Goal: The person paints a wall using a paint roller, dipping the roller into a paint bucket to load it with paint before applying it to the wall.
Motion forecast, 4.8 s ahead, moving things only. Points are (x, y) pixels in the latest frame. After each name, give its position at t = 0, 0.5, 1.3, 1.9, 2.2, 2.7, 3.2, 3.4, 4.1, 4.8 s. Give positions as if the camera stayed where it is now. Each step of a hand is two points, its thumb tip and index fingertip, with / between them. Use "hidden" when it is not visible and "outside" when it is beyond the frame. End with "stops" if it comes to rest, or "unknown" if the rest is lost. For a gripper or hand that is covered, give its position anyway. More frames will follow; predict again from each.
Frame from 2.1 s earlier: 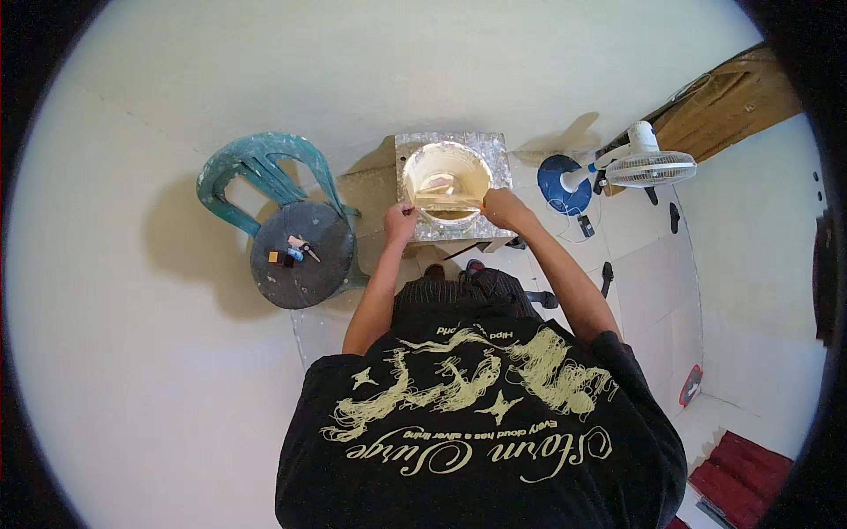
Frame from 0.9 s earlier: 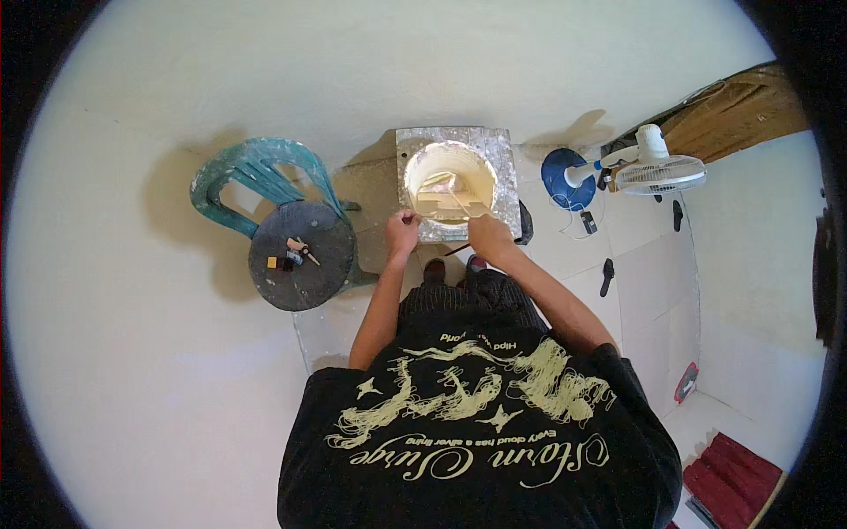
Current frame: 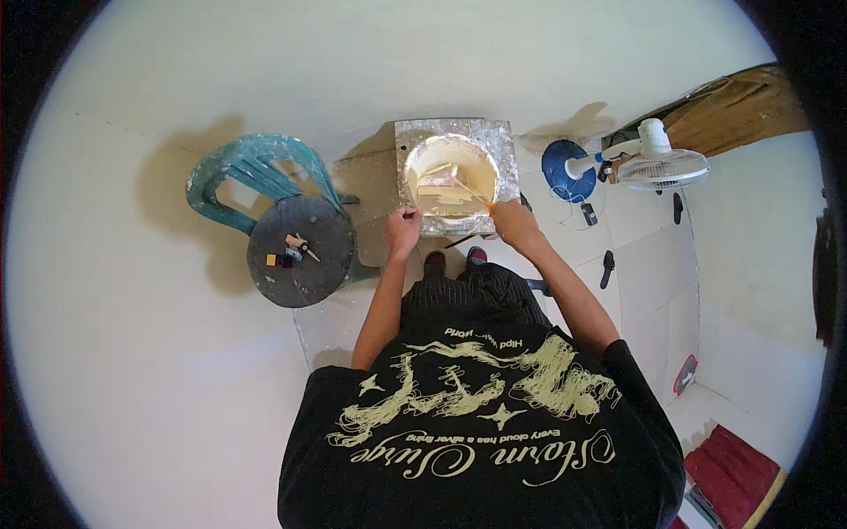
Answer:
paint roller with orange handle: (474, 193) (478, 194) (579, 264) (594, 419) (554, 466) (547, 484) (562, 503) (557, 505) (564, 522) (565, 516)
left hand: (419, 213)/(417, 213) (419, 212)/(416, 213) (431, 250)/(430, 256) (512, 302)/(501, 299) (563, 329)/(554, 326) (577, 379)/(575, 376) (588, 407)/(587, 403) (592, 416)/(589, 411) (591, 442)/(587, 439) (592, 435)/(590, 432)
right hand: (497, 215)/(499, 217) (501, 210)/(504, 212) (624, 349)/(615, 340) (554, 451)/(552, 446) (531, 455)/(527, 454) (534, 471)/(528, 470) (554, 496)/(552, 493) (551, 498)/(549, 496) (561, 514)/(560, 514) (567, 510)/(565, 509)

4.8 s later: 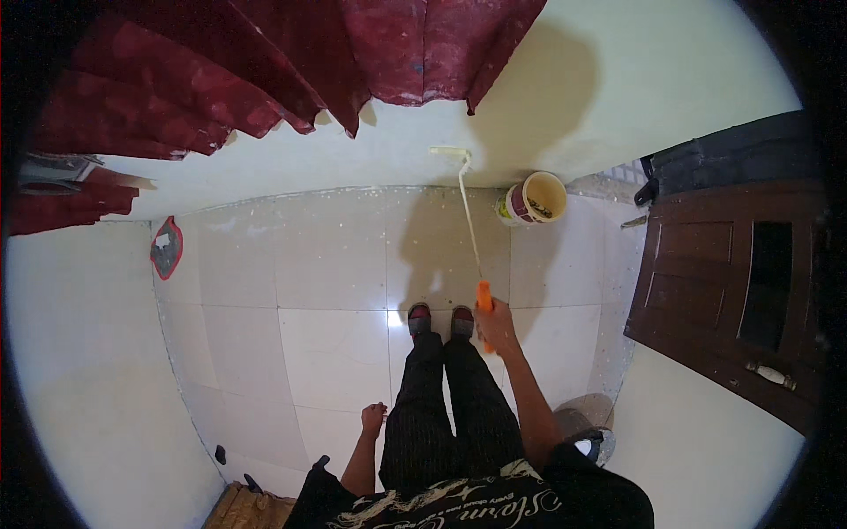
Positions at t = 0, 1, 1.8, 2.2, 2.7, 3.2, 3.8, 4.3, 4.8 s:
paint roller with orange handle: (474, 242) (471, 234) (472, 225) (470, 236) (483, 235) (494, 229) (490, 217) (508, 199) (503, 193)
left hand: (382, 401)/(386, 406) (387, 399)/(392, 404) (385, 391)/(390, 396) (376, 400)/(382, 405) (372, 399)/(378, 404) (372, 391)/(378, 397) (377, 382)/(383, 387) (380, 387)/(386, 391) (377, 379)/(382, 382)
right hand: (476, 306)/(478, 310) (472, 285)/(473, 289) (469, 266)/(472, 274) (475, 290)/(477, 299) (483, 299)/(484, 303) (499, 297)/(501, 298) (493, 284)/(494, 288) (509, 253)/(516, 264) (502, 231)/(507, 236)

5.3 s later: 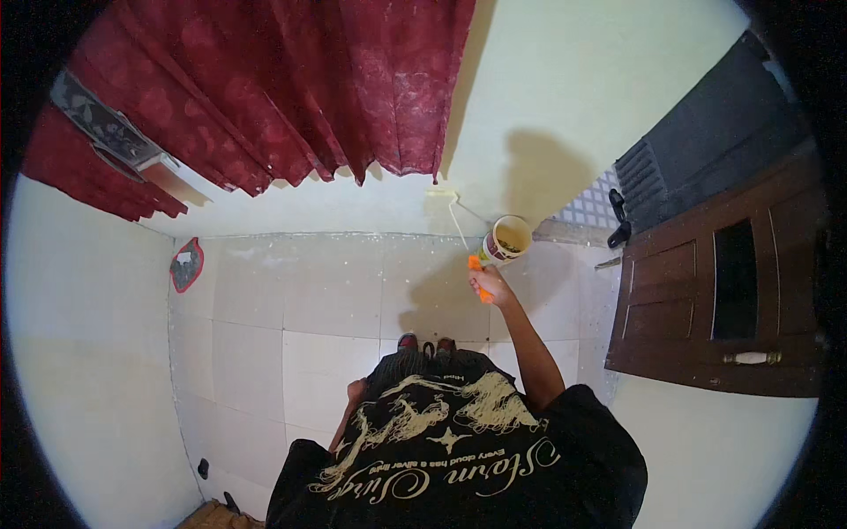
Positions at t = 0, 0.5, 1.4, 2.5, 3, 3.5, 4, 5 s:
paint roller with orange handle: (463, 238) (463, 247) (477, 260) (476, 244) (473, 235) (479, 236) (455, 230) (457, 231)
left hand: (367, 383)/(365, 383) (366, 382)/(363, 379) (359, 385)/(356, 378) (358, 403)/(361, 407) (359, 392)/(359, 394) (355, 403)/(355, 409) (359, 397)/(364, 399) (365, 381)/(364, 386)
right hand: (469, 275)/(472, 279) (460, 288)/(465, 293) (474, 304)/(477, 309) (470, 284)/(473, 291) (471, 275)/(474, 284) (473, 270)/(476, 280) (457, 270)/(459, 278) (459, 266)/(463, 272)

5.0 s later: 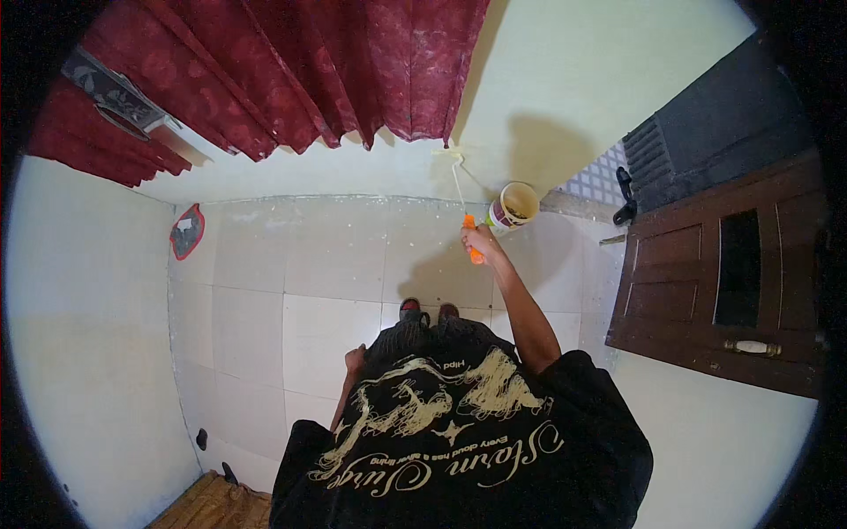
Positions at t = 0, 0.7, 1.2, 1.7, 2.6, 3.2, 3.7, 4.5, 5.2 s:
paint roller with orange handle: (462, 198) (455, 192) (446, 189) (454, 199) (443, 224) (457, 231) (459, 227) (470, 227) (469, 316)
left hand: (366, 347)/(365, 352) (362, 354)/(357, 351) (354, 358)/(352, 358) (358, 358)/(354, 356) (363, 358)/(359, 355) (362, 360)/(357, 356) (360, 355)/(356, 353) (383, 367)/(376, 365) (411, 410)/(408, 411)
right hand: (463, 233)/(467, 240) (454, 229)/(457, 235) (444, 219)/(447, 225) (450, 228)/(452, 235) (449, 259)/(452, 269) (449, 254)/(451, 262) (455, 249)/(457, 257) (462, 247)/(466, 255) (494, 345)/(498, 346)

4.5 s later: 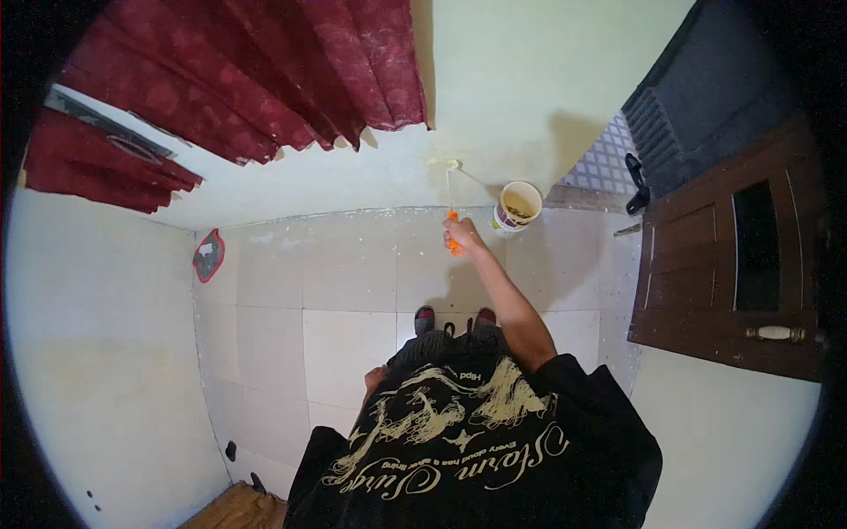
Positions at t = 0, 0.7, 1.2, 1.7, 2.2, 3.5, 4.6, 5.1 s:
paint roller with orange handle: (450, 201) (467, 302) (396, 349) (399, 496) outside outside outside outside
left hand: (387, 370)/(380, 370) (416, 414)/(414, 416) (410, 433)/(411, 433) (477, 475)/(481, 474) (518, 447)/(521, 442) outside outside outside
right hand: (444, 223)/(449, 230) (497, 331)/(502, 332) (449, 341)/(451, 337) (418, 465)/(419, 460) outside outside outside outside

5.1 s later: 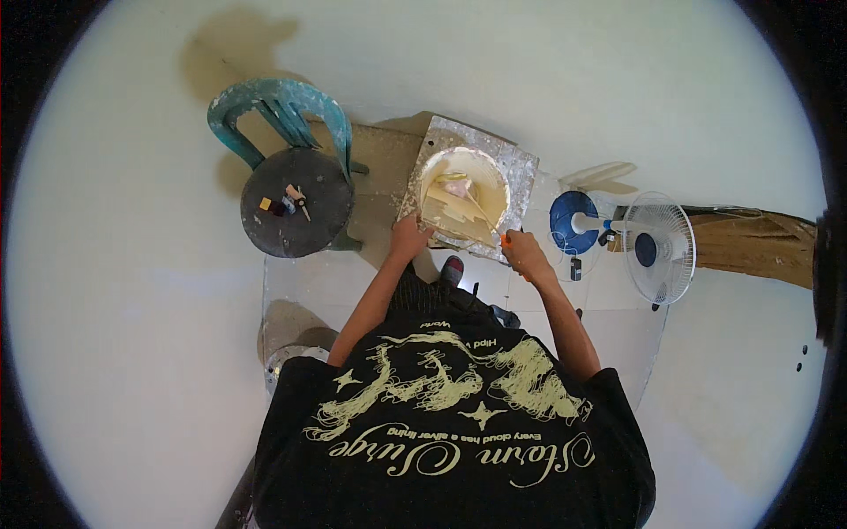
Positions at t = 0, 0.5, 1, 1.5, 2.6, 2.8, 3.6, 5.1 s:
paint roller with orange handle: (484, 217) (491, 219) (475, 218) (480, 213) (480, 211) (488, 211) (486, 200) (476, 213)
right hand: (504, 241)/(509, 238) (516, 243)/(521, 249) (477, 244)/(481, 242) (490, 228)/(496, 233) (510, 223)/(513, 230) (520, 219)/(523, 227) (510, 214)/(520, 221) (494, 237)/(498, 242)

